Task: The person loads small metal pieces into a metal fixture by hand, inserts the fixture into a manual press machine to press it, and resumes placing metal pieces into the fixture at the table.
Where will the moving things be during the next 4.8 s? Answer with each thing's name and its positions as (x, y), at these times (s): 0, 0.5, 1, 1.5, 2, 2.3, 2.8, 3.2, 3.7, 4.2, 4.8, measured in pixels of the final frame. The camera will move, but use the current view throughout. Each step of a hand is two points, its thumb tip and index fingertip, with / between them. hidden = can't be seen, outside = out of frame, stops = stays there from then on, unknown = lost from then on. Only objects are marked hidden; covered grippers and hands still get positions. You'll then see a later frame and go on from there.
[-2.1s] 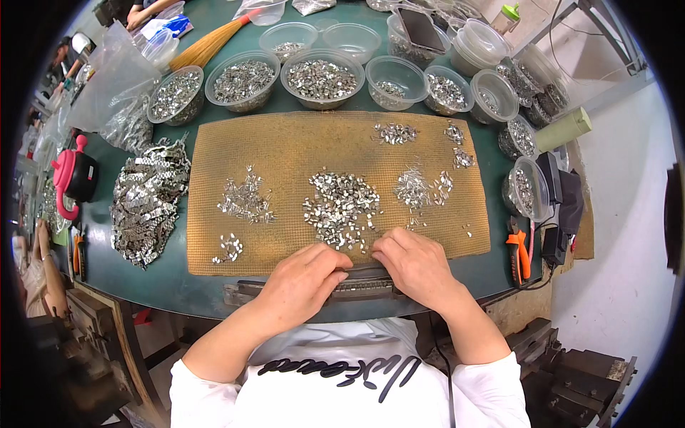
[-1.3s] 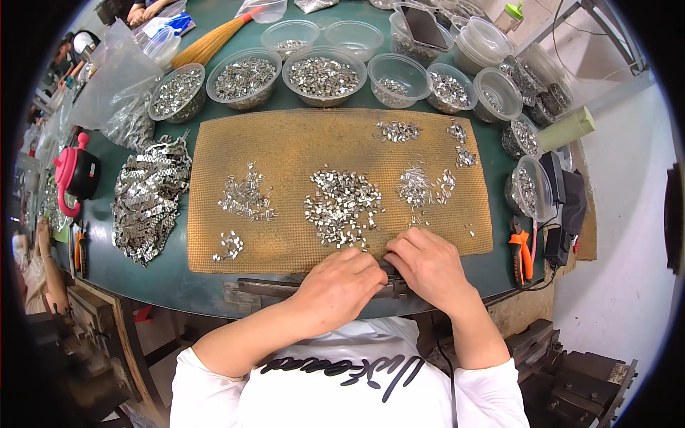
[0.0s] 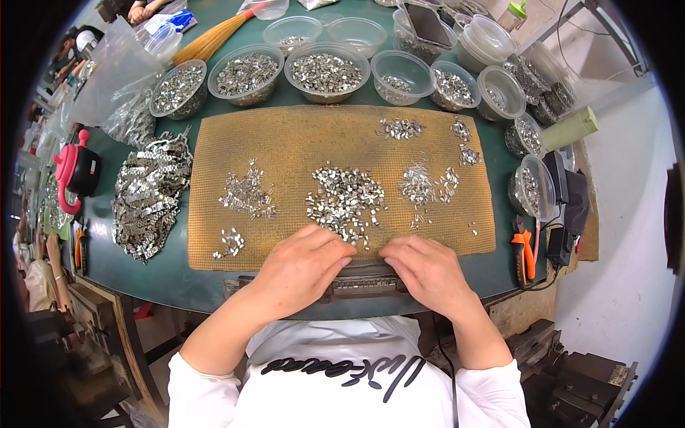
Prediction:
long slotted metal fixture: (364, 285) (364, 285) (359, 284) (361, 284) (361, 284) (354, 283) (358, 283) (352, 281) (361, 284) (361, 284) (346, 284)
left hand: (342, 263)/(350, 252) (360, 252)/(360, 246) (355, 253)/(359, 243) (346, 264)/(346, 254) (365, 287)/(371, 280) (340, 271)/(347, 262) (349, 254)/(354, 244) (354, 251)/(352, 244) (335, 265)/(333, 255) (356, 287)/(357, 281) (328, 270)/(331, 262)
right hand: (388, 265)/(385, 255) (378, 252)/(387, 251) (382, 284)/(381, 279) (368, 254)/(378, 250) (375, 254)/(381, 249) (369, 286)/(370, 279) (373, 247)/(374, 240) (367, 284)/(371, 275) (388, 239)/(392, 230) (384, 240)/(389, 235) (359, 288)/(359, 279)

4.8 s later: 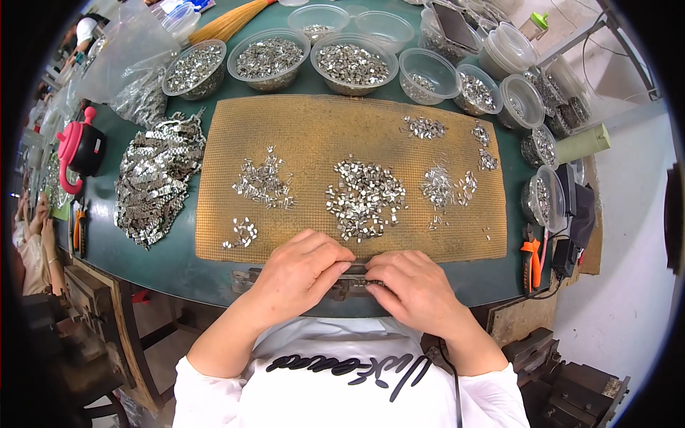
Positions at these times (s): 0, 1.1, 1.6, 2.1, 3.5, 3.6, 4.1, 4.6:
left hand: (343, 266)/(346, 259) (357, 240)/(357, 233) (359, 239)/(355, 234) (358, 241)/(354, 237) (343, 265)/(338, 259) (347, 275)/(342, 269) (350, 284)/(354, 278) (350, 282)/(349, 274)
right hand: (372, 287)/(374, 277) (391, 230)/(397, 225) (386, 237)/(394, 233) (362, 287)/(365, 278) (360, 284)/(366, 273) (366, 282)/(370, 271) (404, 271)/(408, 264) (411, 276)/(415, 269)

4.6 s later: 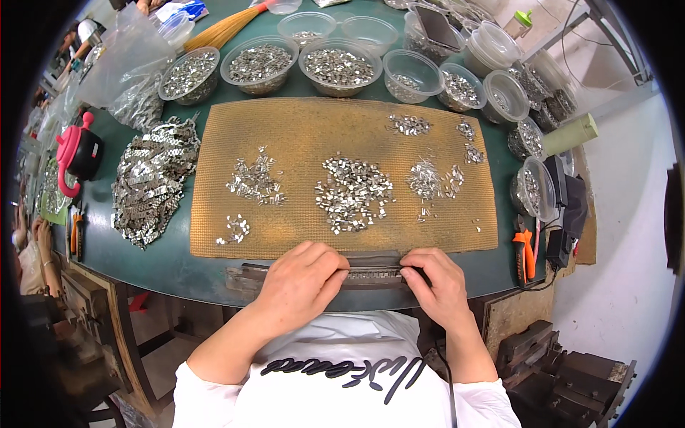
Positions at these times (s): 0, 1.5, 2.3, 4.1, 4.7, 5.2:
dark flat metal cover bar: (256, 272) (335, 338) (371, 274) hidden hidden hidden
left hand: (341, 277)/(340, 268) (346, 334)/(347, 314) (347, 296)/(350, 269) (335, 291)/(335, 277) (300, 252)/(299, 239) (280, 198)/(277, 192)
right hand: (402, 270)/(407, 262) (427, 274)/(429, 257) (406, 299)/(408, 282) (435, 143)/(435, 139) (440, 142)/(442, 138) (418, 248)/(418, 244)

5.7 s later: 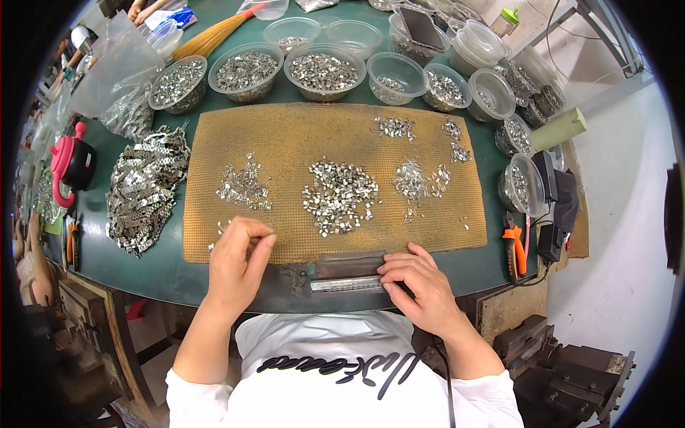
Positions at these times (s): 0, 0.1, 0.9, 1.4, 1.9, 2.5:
left hand: (270, 239)/(266, 234) (275, 249)/(272, 243) (301, 272)/(299, 257) (322, 289)/(325, 282) (331, 292)/(329, 286) (331, 296)/(333, 288)
right hand: (386, 285)/(386, 281) (386, 285)/(386, 280) (420, 221)/(422, 215) (427, 221)/(430, 215) (428, 227)/(428, 220) (387, 289)/(386, 279)

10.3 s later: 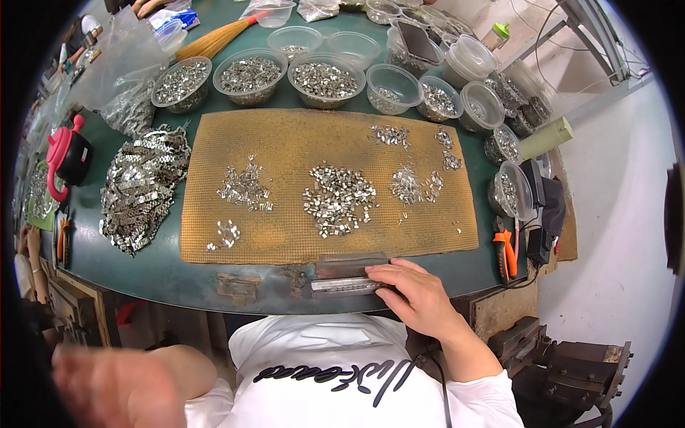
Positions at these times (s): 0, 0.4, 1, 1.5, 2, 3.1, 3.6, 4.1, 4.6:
right hand: (376, 291)/(371, 279) (375, 284)/(373, 278) (288, 213)/(285, 204) (288, 218)/(289, 212) (288, 218)/(286, 211) (369, 289)/(369, 283) (366, 289)/(365, 284) (370, 297)/(365, 286) (367, 286)/(361, 276)

